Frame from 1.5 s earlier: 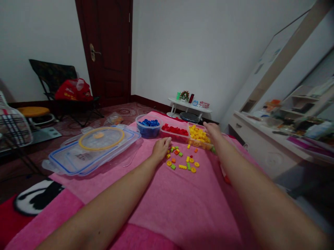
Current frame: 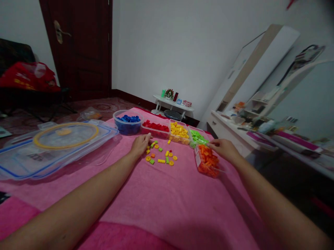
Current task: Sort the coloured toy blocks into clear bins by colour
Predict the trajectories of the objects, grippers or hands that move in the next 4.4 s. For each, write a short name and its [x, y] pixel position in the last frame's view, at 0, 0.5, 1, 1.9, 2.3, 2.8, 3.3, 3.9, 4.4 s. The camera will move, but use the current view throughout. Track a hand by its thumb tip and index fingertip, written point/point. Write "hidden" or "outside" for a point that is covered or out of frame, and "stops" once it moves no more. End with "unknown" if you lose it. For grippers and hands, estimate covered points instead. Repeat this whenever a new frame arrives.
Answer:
right hand: [208, 144]/[208, 145] [201, 154]/[199, 149] [195, 147]/[192, 146] [165, 129]/[164, 128] [155, 147]/[153, 143] [203, 142]/[204, 142] [170, 152]/[167, 149] [168, 161]/[163, 159] [149, 145]/[146, 143]

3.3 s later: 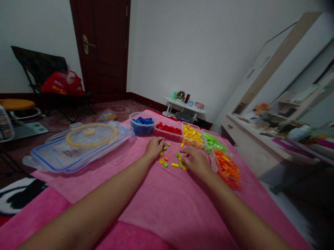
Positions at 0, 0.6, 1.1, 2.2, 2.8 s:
right hand: [184, 156]/[180, 153] [182, 165]/[177, 163] [162, 148]/[160, 146] [174, 145]/[169, 142] [165, 164]/[163, 163]

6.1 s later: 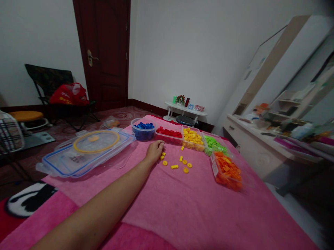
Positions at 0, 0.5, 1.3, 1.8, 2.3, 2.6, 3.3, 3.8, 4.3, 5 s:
left hand: [163, 144]/[166, 144] [163, 144]/[165, 144] [164, 144]/[166, 144] [164, 144]/[166, 144] [164, 144]/[166, 144] [164, 144]/[166, 144] [164, 145]/[167, 146] [164, 145]/[166, 145] [164, 145]/[167, 145] [164, 158]/[167, 159]

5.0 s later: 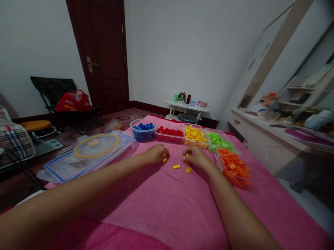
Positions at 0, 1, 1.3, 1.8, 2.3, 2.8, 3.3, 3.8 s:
long yellow block: [176, 167] [176, 167] [176, 167] [176, 165] [183, 147] hidden hidden hidden
yellow ring block: [166, 163] [166, 163] [166, 163] [172, 162] [179, 160] hidden hidden hidden
right hand: [186, 159]/[183, 158] [206, 135]/[203, 135] [187, 159]/[186, 157] [192, 175]/[188, 171] [182, 149]/[181, 148] [209, 135]/[206, 136] [223, 127]/[219, 129] [243, 124]/[241, 126]

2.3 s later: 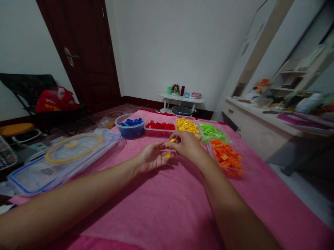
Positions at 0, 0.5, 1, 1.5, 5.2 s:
left hand: [167, 144]/[172, 148] [182, 119]/[184, 121] [166, 151]/[166, 150] [192, 134]/[194, 127] unknown
right hand: [171, 144]/[170, 143] [199, 126]/[195, 128] [212, 117]/[209, 119] [234, 112]/[232, 114] [160, 141]/[159, 128]

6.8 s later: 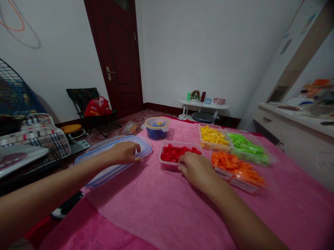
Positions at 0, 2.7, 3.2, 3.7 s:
small clear lid with blue seal: [111, 157] hidden hidden [203, 133]
clear bin of yellow blocks: [214, 138] hidden hidden [203, 141]

